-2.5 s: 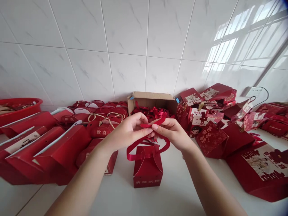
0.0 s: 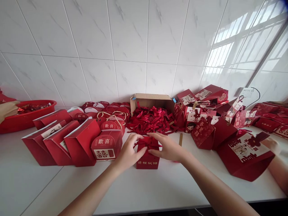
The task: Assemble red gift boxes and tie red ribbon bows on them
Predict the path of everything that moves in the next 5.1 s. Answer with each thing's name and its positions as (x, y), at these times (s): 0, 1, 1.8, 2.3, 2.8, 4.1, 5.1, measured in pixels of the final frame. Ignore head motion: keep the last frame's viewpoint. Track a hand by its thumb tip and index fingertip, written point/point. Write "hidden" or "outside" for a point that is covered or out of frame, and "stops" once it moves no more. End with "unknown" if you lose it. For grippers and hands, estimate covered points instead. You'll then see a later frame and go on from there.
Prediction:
small red gift box with gold lettering: (148, 154) (156, 158) stops
red satin ribbon: (148, 142) (149, 144) (153, 145) (162, 135) (158, 141) (161, 138) (155, 143)
left hand: (146, 147)/(144, 140) (144, 143)/(142, 149) (139, 145)/(135, 144) (162, 139)/(161, 138) (156, 139)/(154, 140) (163, 122)/(165, 124) (154, 145)/(152, 144)
right hand: (150, 150)/(146, 135) (161, 143)/(167, 149) (168, 139)/(170, 144) (167, 134)/(166, 136) (157, 141)/(158, 146) (155, 143)/(157, 151) (157, 142)/(159, 142)

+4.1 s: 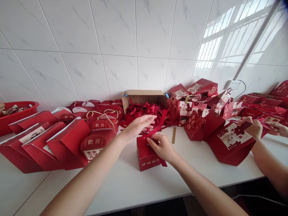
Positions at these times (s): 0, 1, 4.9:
red satin ribbon: (152, 134) (147, 140) (150, 144)
left hand: (154, 118)/(156, 121) (146, 142)/(145, 141) (148, 144)/(147, 144)
right hand: (147, 140)/(149, 147) (149, 139)/(151, 139) unknown

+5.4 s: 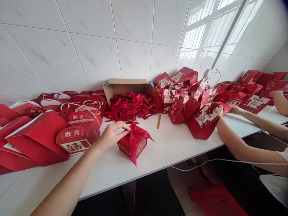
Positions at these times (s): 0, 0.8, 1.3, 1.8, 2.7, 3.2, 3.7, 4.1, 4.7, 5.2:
left hand: (130, 131)/(130, 131) (130, 130)/(132, 131) (129, 132)/(129, 131) (125, 130)/(126, 130) (127, 134)/(126, 136) (131, 129)/(127, 134) (130, 128)/(124, 134) (131, 132)/(121, 133) (134, 130)/(129, 135) (135, 133)/(130, 135)
right hand: (204, 99)/(198, 100) (138, 128)/(139, 123) (134, 128)/(132, 126) (138, 136)/(128, 143) (139, 136)/(129, 143) (139, 136)/(129, 144) (140, 135)/(130, 144) (139, 135)/(130, 143) (138, 129)/(140, 126) (139, 124)/(143, 121)

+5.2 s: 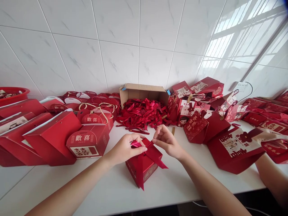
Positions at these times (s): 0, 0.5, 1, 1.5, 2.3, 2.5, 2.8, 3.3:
left hand: (147, 149)/(141, 150) (146, 145)/(144, 146) (146, 145)/(140, 144) (146, 147)/(137, 147) (145, 152)/(138, 149) (145, 148)/(135, 150) (146, 151)/(134, 151) (146, 152)/(133, 152)
right hand: (154, 140)/(159, 136) (151, 143)/(152, 138) (151, 140)/(157, 147) (152, 144)/(158, 148) (152, 142)/(159, 147) (152, 143)/(159, 148) (152, 144)/(160, 148) (154, 144)/(162, 148)

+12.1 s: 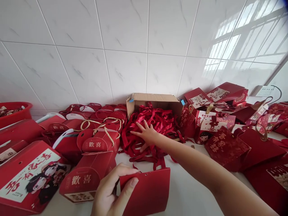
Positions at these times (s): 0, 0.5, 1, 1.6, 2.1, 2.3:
pile of red ribbons: (152, 132) (157, 127) (160, 130) (157, 131) (158, 129) (158, 128)
right hand: (138, 144)/(134, 130) (155, 107)/(156, 107) (166, 109)/(168, 108) (161, 131)/(152, 127) unknown

